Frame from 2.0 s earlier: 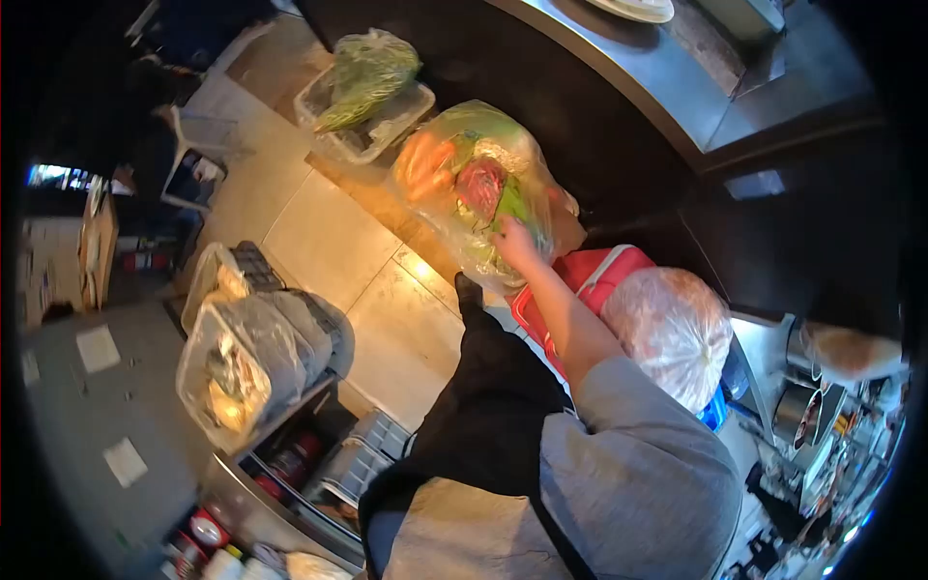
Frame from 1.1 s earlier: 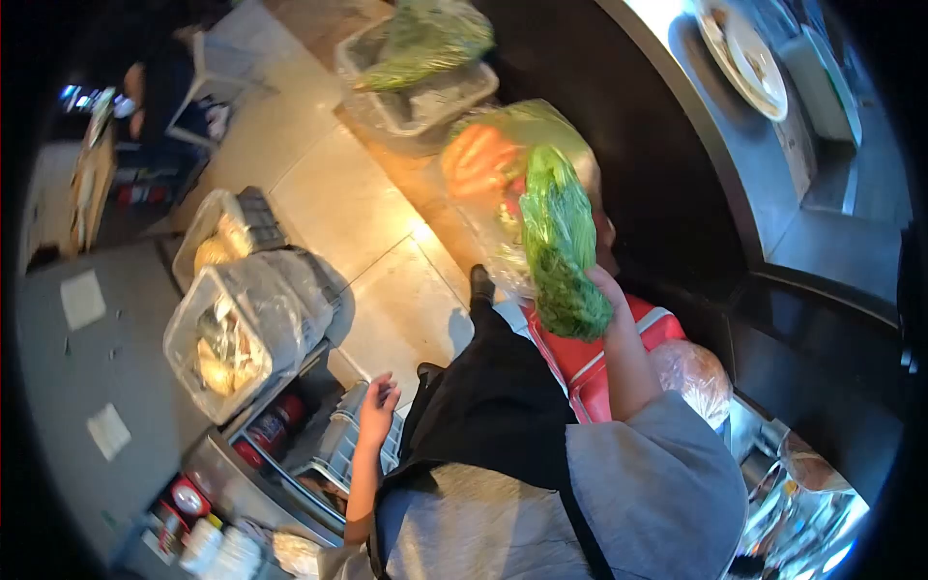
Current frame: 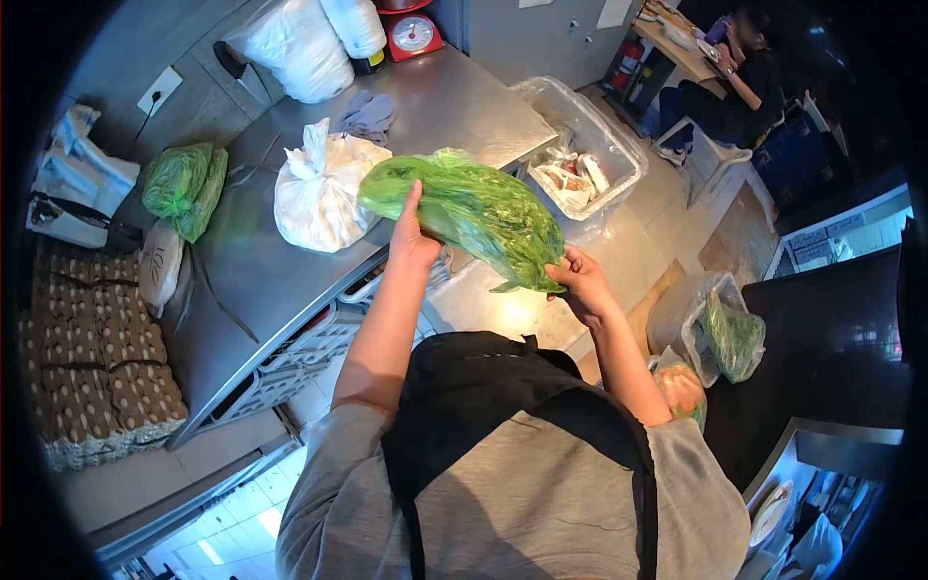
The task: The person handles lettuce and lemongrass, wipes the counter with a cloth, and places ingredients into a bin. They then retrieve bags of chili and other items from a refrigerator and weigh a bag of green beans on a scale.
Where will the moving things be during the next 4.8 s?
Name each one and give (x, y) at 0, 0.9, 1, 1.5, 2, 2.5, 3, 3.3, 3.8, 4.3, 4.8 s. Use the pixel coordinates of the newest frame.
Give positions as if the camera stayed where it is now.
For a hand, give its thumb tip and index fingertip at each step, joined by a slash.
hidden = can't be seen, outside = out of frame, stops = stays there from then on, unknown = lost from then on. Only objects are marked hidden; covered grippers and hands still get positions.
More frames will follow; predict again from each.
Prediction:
bunch of romaine lettuce: (471, 213) (450, 114) (456, 110) (456, 112) (468, 109) (460, 137) (477, 149) (484, 147) (504, 138) (504, 127) (500, 124)
thin green plastic bag: (461, 207) (446, 98) (454, 89) (467, 83) (482, 79) (459, 97) (472, 113) (457, 136) (464, 113) (471, 101) (471, 94)
left hand: (416, 180)/(429, 179) (461, 154)/(452, 147) (452, 134)/(442, 124) (455, 110)/(454, 111) (454, 113)/(449, 112) (445, 136)/(438, 128) (394, 158)/(396, 142) (429, 179)/(403, 161) (465, 156)/(432, 140) (469, 138)/(455, 121) (487, 119)/(469, 110)
right hand: (548, 267)/(546, 251) (532, 127)/(530, 125) (524, 130)/(521, 127) (473, 118)/(476, 102) (466, 115)/(464, 96) (510, 76)/(516, 71) (569, 83)/(570, 81) (565, 87)/(568, 82) (494, 124)/(505, 119) (501, 132)/(510, 119) (493, 127)/(508, 117)

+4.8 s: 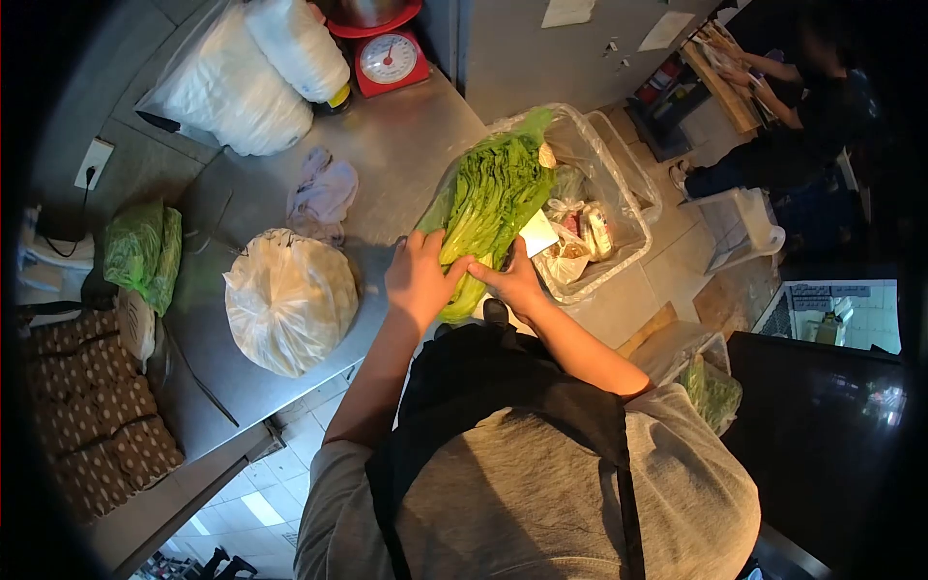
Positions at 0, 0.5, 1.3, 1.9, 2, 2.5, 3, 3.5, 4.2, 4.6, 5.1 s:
bunch of romaine lettuce: (490, 210) (474, 213) (451, 212) (456, 209) (457, 208) (480, 212) (485, 233) (485, 233) (468, 219) (466, 196) (451, 192)
thin green plastic bag: (442, 225) (432, 223) (404, 240) (402, 262) (398, 257) (391, 247) (391, 247) (391, 247) (391, 247) (362, 222) (364, 221)
small romaine lettuce head: hidden hidden (379, 216) (278, 218) (260, 217) (277, 170) (687, 392) (713, 441) hidden hidden hidden
left hand: (462, 258)/(441, 236) (414, 252)/(406, 243) (403, 247)/(390, 232) (300, 250)/(291, 234) (283, 255)/(274, 235) (313, 234)/(299, 205) (642, 407)/(657, 388) (654, 425)/(676, 399) (479, 312)/(477, 296) (415, 240)/(407, 222) (441, 237)/(436, 222)
right hand: (469, 268)/(497, 228) (463, 273)/(503, 228) (461, 266)/(498, 233) (475, 246)/(505, 219) (477, 246)/(506, 219) (500, 294)/(533, 227) (652, 423)/(689, 394) (715, 440)/(712, 438) (557, 348)/(556, 341) (432, 271)/(493, 222) (425, 297)/(457, 237)

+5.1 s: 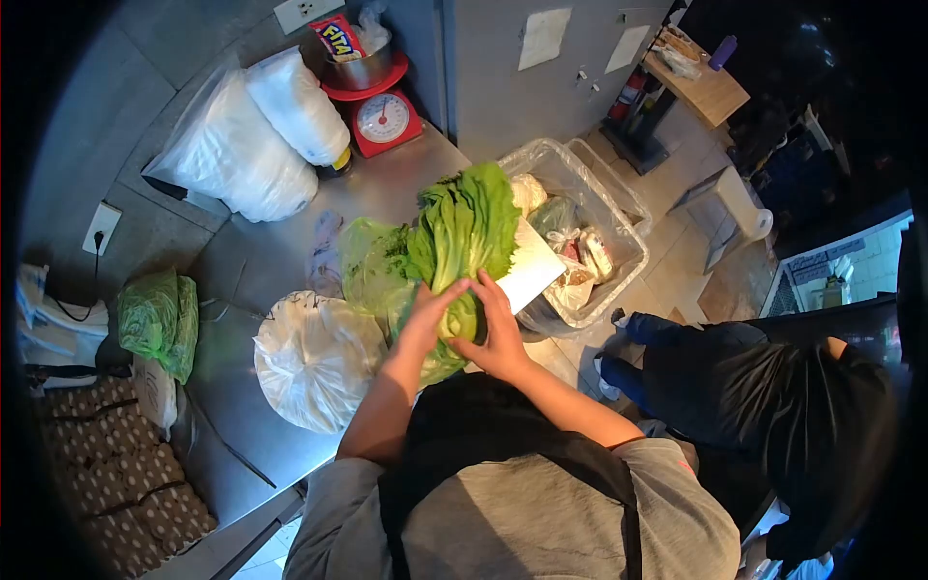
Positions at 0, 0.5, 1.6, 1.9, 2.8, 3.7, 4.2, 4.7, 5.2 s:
bunch of romaine lettuce: (464, 239) (441, 248) (446, 247) (446, 239) (436, 245) (436, 245) (436, 245) (436, 245) (428, 234)
thin green plastic bag: (389, 275) (403, 310) (406, 320) (397, 318) stops
large romaine lettuce head: hidden (392, 254) (403, 246) (387, 227) (367, 198) (285, 214) (192, 376) (220, 369) (226, 382)
leafy romaine lettuce head: hidden (488, 251) (505, 230) (505, 230) (505, 230) (493, 237) (507, 240) (505, 241) (484, 248)
left hand: (464, 282)/(454, 269) (374, 288)/(399, 275) (366, 275)/(401, 271) (396, 293)/(396, 272) (394, 259)/(385, 239) (310, 325)/(233, 286) (217, 404)/(183, 418) (234, 394)/(199, 401) (443, 287)/(431, 260)
right hand: (458, 339)/(481, 280) (475, 304)/(496, 267) (431, 286)/(437, 265) (453, 281)/(463, 258) (435, 281)/(421, 256) (503, 259)/(502, 252) (525, 275)/(545, 251) (502, 282)/(529, 263) (482, 293)/(487, 269)

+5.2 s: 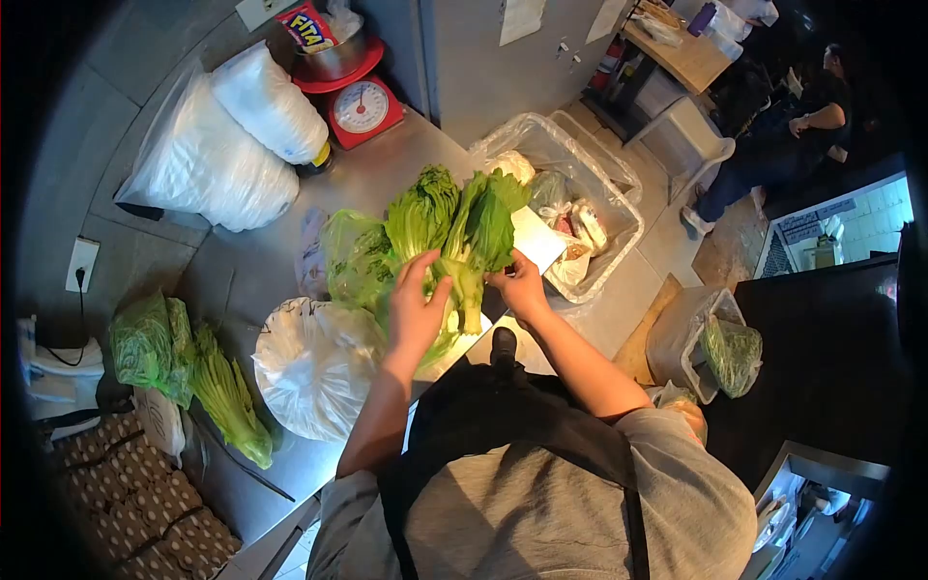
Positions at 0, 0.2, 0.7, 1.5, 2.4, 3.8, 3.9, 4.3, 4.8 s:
bunch of romaine lettuce: (422, 225) (428, 227) (429, 233) (608, 260) (730, 355) hidden hidden hidden hidden
thin green plastic bag: (377, 275) (378, 272) (415, 321) (636, 329) hidden hidden hidden hidden hidden
large romaine lettuce head: (229, 399) (229, 399) (229, 399) (229, 399) (229, 399) (220, 483) (224, 502) (196, 479) (142, 410)
leafy romaine lettuce head: (483, 235) (484, 244) (459, 218) hidden hidden hidden hidden hidden hidden
blue cloth: (312, 254) (312, 254) (312, 254) (312, 254) (312, 254) (396, 230) (397, 244) (385, 240) (308, 465)
left hand: (445, 280)/(429, 253) (447, 271)/(428, 244) (431, 259)/(390, 239) (492, 288)/(484, 267) (649, 290)/(646, 263) (268, 516)/(259, 493) (274, 526)/(264, 500) (231, 507)/(228, 489) (147, 435)/(151, 442)
right hand: (484, 280)/(486, 255) (483, 286)/(487, 261) (418, 319)/(447, 239) (631, 322)/(643, 288) (745, 380)/(739, 382) (404, 243)/(383, 221) (401, 245)/(377, 218) (393, 258)/(372, 238) (305, 477)/(284, 472)

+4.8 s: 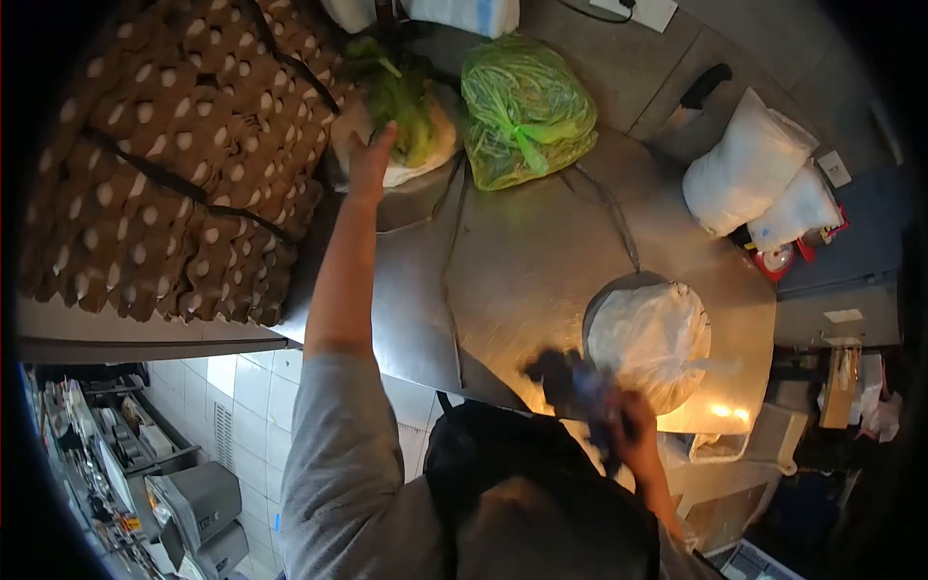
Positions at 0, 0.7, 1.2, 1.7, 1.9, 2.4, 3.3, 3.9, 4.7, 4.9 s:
large romaine lettuce head: (397, 104) (413, 118) stops
blue cloth: (602, 406) (387, 282) (561, 403) (717, 356) (713, 366) (718, 370) (718, 370) (718, 370) hidden hidden
round knotted white bag of ingredients: (648, 345) (648, 345) (648, 345) (648, 345) (648, 345) (684, 357) (661, 349) (657, 367) (677, 366) (673, 368)
long dark strap: (450, 290) (358, 229) (316, 283) (463, 211) stops
thin dark strap: (613, 215) (613, 215) (613, 215) (618, 228) (592, 202) (485, 152) (482, 151) hidden hidden hidden
left hand: (392, 128)/(359, 133) (342, 184)/(345, 182) (134, 243)/(166, 212) (618, 228)/(629, 211) (603, 222)/(605, 208) (438, 93)/(424, 70) (437, 82)/(431, 73) (369, 154)/(348, 133) (461, 362)/(458, 359) (464, 340)/(457, 341)
right hand: (614, 420)/(608, 399) (388, 302)/(376, 287) (585, 446)/(578, 419) (722, 387)/(734, 369) (730, 365)/(741, 350) (737, 346)/(759, 324) (651, 357)/(692, 339) (678, 374)/(695, 366) (702, 357)/(715, 351) (701, 361)/(713, 351)

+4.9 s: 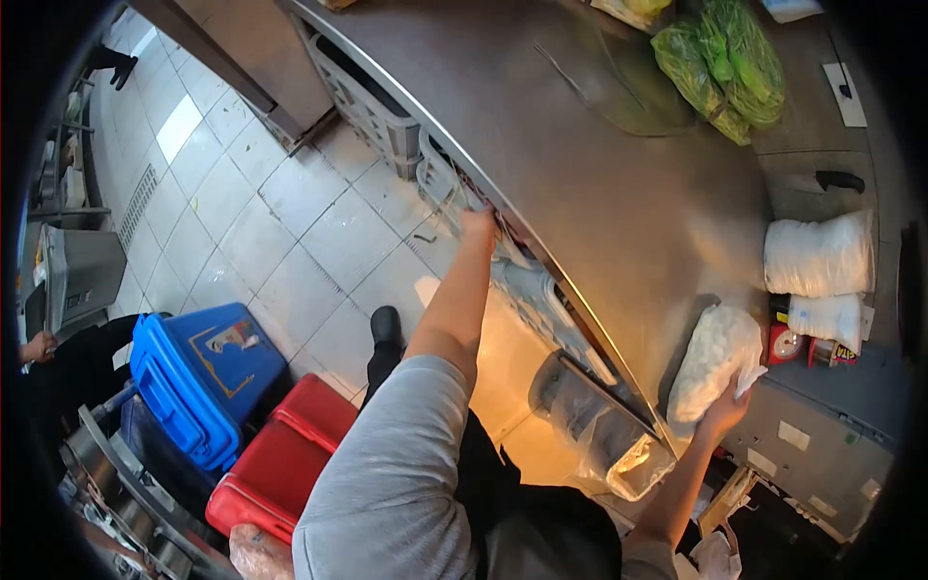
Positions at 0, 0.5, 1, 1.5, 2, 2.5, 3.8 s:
gray plastic bin: (457, 200) (458, 217) (395, 275) (374, 277) (402, 262) stops
red basket of lemongrass: hidden (464, 207) (464, 207) (406, 257) (425, 255) (389, 298) (697, 186)
left hand: (493, 204)/(477, 203) (453, 257)/(440, 241) (323, 342)/(320, 342) (354, 342)/(332, 324) (364, 340)/(359, 337) (333, 413)/(313, 395) (371, 256)/(359, 215)
right hand: (737, 373)/(744, 372) (739, 372)/(745, 374) (736, 364)/(742, 368) (474, 304)/(471, 278) (513, 238)/(527, 229) (516, 250)/(527, 245) (700, 413)/(733, 405)

